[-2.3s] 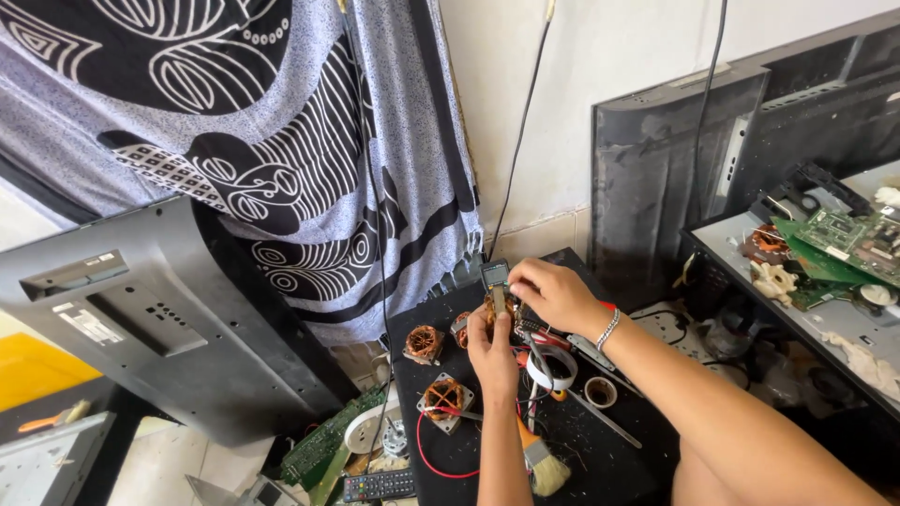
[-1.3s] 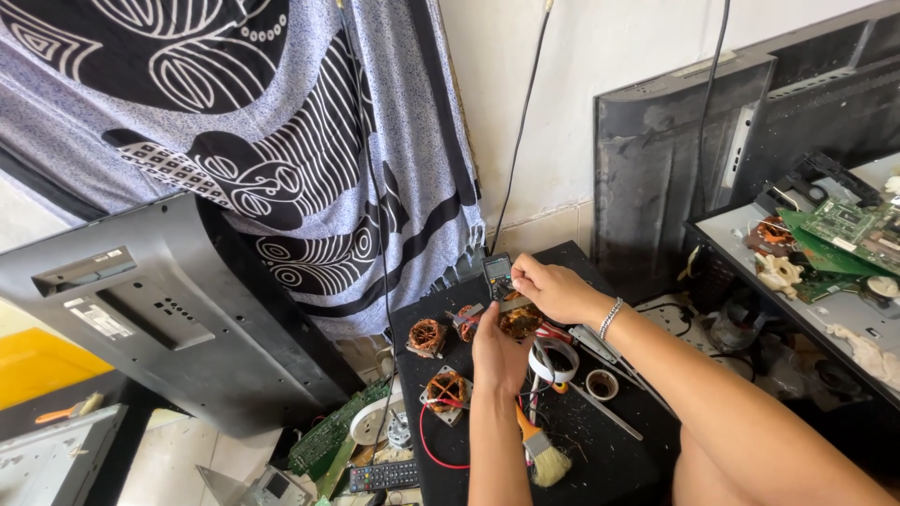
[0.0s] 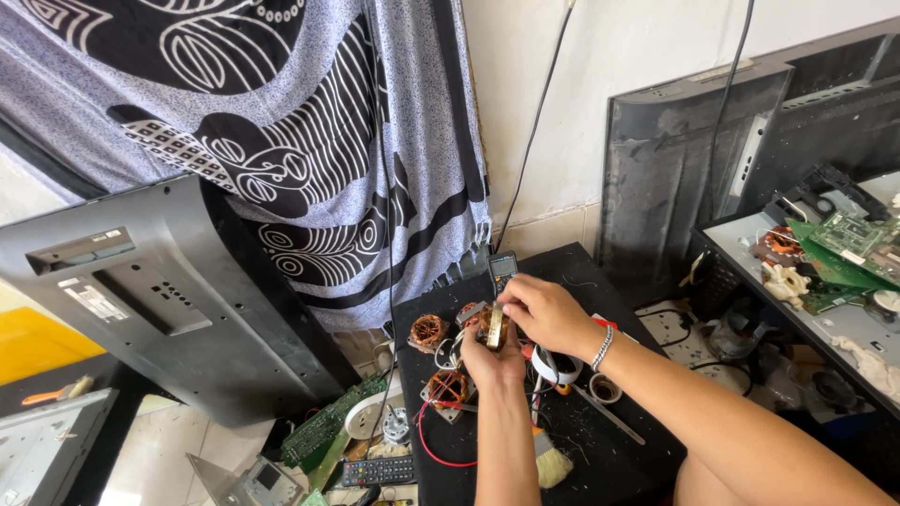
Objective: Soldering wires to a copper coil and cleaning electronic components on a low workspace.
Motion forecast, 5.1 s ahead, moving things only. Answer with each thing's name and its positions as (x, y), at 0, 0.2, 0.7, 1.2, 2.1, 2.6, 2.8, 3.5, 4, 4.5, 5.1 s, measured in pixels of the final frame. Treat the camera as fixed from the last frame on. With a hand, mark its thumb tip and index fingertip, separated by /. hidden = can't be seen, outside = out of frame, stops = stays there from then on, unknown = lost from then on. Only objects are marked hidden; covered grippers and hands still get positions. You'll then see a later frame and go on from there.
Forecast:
red utility knife: (602, 323) (604, 324) (583, 319) (583, 332) (594, 334) (592, 331) (591, 329) (589, 343) hidden hidden (600, 340)
right hand: (505, 309)/(505, 308) (507, 306)/(508, 305) (496, 316)/(501, 321) (494, 336)/(502, 339) (494, 324)/(503, 330) (492, 323)/(501, 325) (491, 323)/(499, 321) (489, 349)/(495, 350) (494, 324)/(504, 325) (500, 319)/(505, 323) (496, 335)/(499, 336)

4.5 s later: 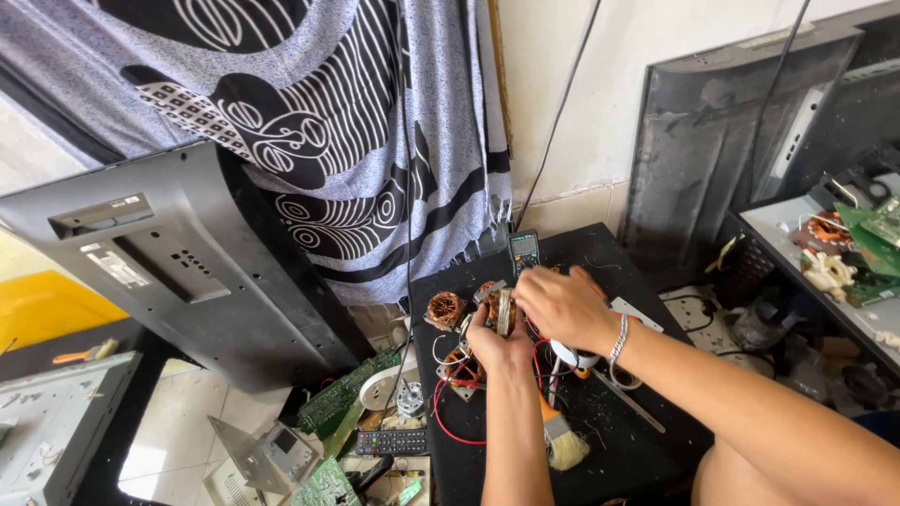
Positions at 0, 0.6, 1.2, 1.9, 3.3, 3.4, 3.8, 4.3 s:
copper-wound motor stator with wire leads: (501, 312) (500, 310) (503, 310) (502, 314) (500, 311) (500, 311) (496, 300) (505, 293)
left hand: (479, 304)/(489, 300) (479, 303)/(489, 300) (478, 299)/(488, 303) (480, 301)/(491, 300) (478, 305)/(491, 298) (478, 304)/(490, 297) (463, 289)/(485, 290) (476, 271)/(489, 281)
right hand: (521, 295)/(525, 300) (516, 312)/(518, 312) (527, 279)/(525, 277) (514, 303)/(510, 301) (513, 301)/(514, 302) (507, 315)/(510, 319) (515, 294)/(513, 283) (524, 276)/(523, 275)

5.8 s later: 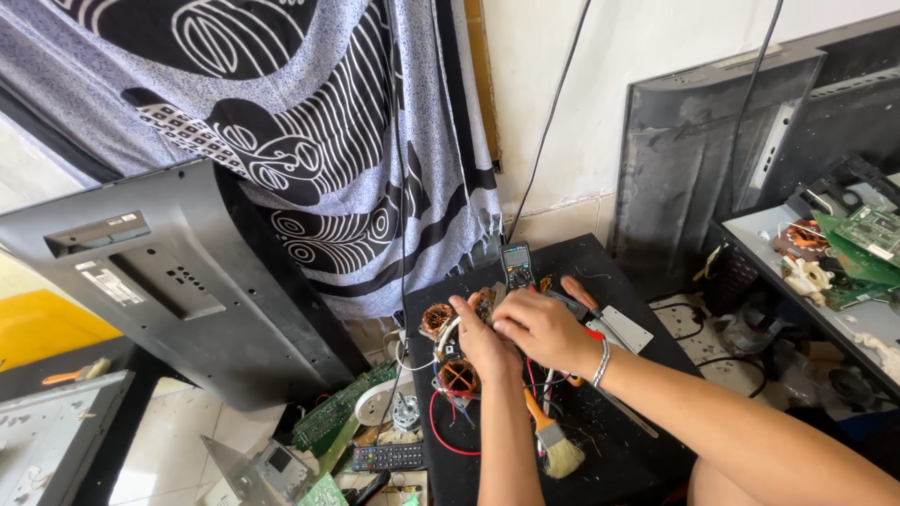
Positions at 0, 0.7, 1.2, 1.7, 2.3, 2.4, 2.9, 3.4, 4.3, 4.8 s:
red utility knife: (592, 336) hidden hidden hidden hidden hidden (557, 263) (620, 307) (625, 300) (627, 297)
left hand: (451, 297)/(476, 294) (452, 305)/(480, 296) (450, 300)/(476, 289) (447, 306)/(476, 292) (446, 299)/(471, 285) (441, 305)/(469, 290) (454, 301)/(464, 284) (461, 299)/(471, 298) (465, 298)/(477, 298) (470, 299)/(480, 300)
right hand: (497, 319)/(495, 323) (501, 303)/(501, 309) (509, 291)/(509, 298) (504, 301)/(505, 312) (504, 281)/(505, 286) (493, 303)/(494, 309) (533, 259)/(527, 262) (528, 291)/(527, 292) (530, 296)/(533, 300) (532, 300)/(540, 306)

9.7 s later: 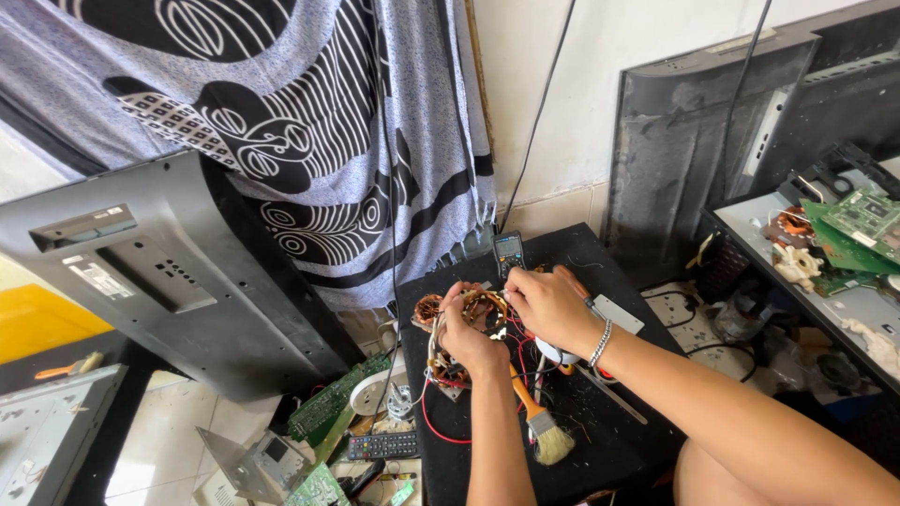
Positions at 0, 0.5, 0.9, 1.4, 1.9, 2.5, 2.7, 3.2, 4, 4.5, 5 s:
copper-wound motor stator with wire leads: (484, 313) (486, 307) (500, 290) (496, 262) (505, 284) (509, 293) (505, 296) (503, 298) stops
red utility knife: hidden hidden (622, 348) (602, 297) (562, 266) (532, 295) hidden hidden hidden hidden hidden
left hand: (456, 299)/(457, 285) (454, 302)/(474, 293) (471, 272)/(486, 271) (482, 250)/(488, 246) (491, 253)/(487, 259) (497, 266)/(490, 272) (497, 267)/(492, 277) (495, 267)/(488, 275) (488, 271)/(482, 279) stops
right hand: (511, 294)/(515, 298) (543, 283)/(544, 282) (561, 272)/(560, 279) (558, 234)/(551, 252) (542, 265)/(539, 259) (530, 277)/(533, 275) (530, 277)/(532, 279) (534, 284)/(531, 281) (529, 287)/(532, 288) stops

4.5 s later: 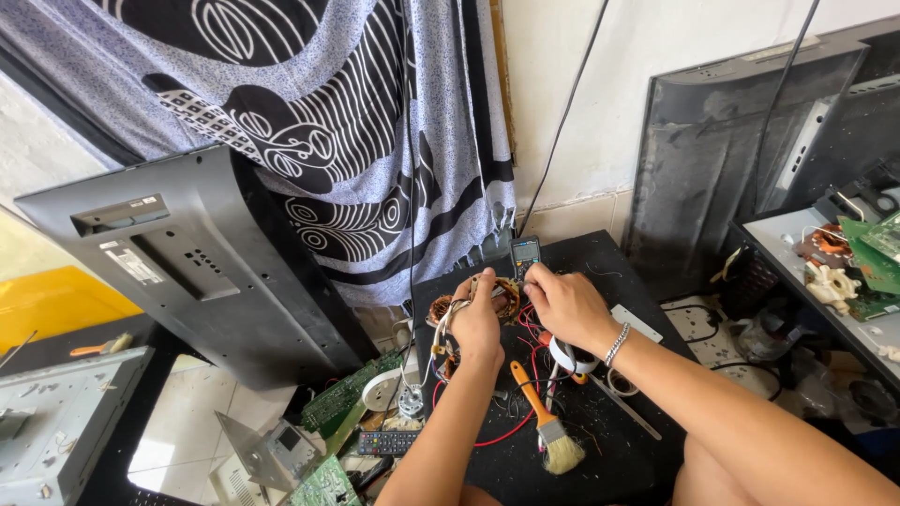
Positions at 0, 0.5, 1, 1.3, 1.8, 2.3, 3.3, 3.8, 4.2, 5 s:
red utility knife: hidden hidden hidden (621, 322) (623, 323) (623, 322) (623, 321) (603, 376) (581, 376) (563, 377)

